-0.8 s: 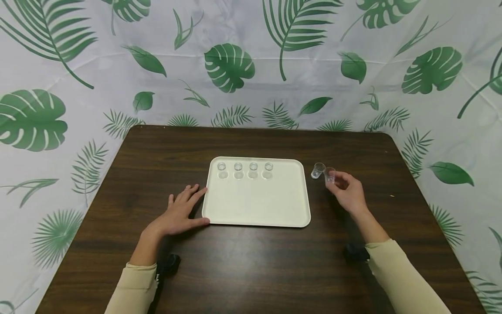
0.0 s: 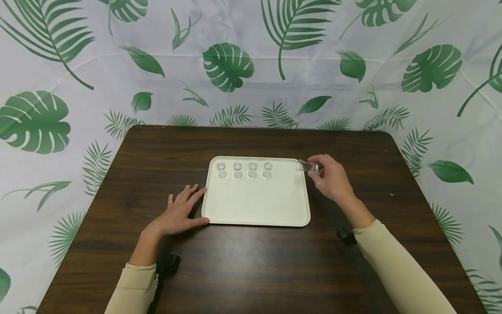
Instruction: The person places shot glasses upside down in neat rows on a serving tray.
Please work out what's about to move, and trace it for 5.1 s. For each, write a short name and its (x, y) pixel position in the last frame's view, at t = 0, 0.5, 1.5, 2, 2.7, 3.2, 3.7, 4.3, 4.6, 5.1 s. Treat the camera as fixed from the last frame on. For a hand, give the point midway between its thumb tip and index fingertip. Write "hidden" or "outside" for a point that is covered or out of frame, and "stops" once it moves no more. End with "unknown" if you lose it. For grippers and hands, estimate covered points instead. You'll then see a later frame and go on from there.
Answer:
clear shot glass: (307, 167) (289, 171) (280, 168) stops
right hand: (311, 167) (296, 169) (285, 172) (284, 172) (288, 169) (326, 156) (326, 171) stops

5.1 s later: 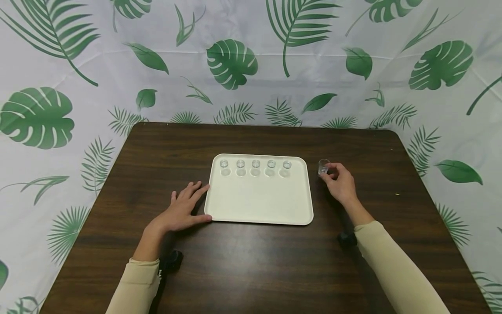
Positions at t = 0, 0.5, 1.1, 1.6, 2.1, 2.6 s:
clear shot glass: (323, 167) (329, 164) (308, 166) (301, 169) stops
right hand: (327, 170) (334, 166) (312, 164) (301, 165) stops

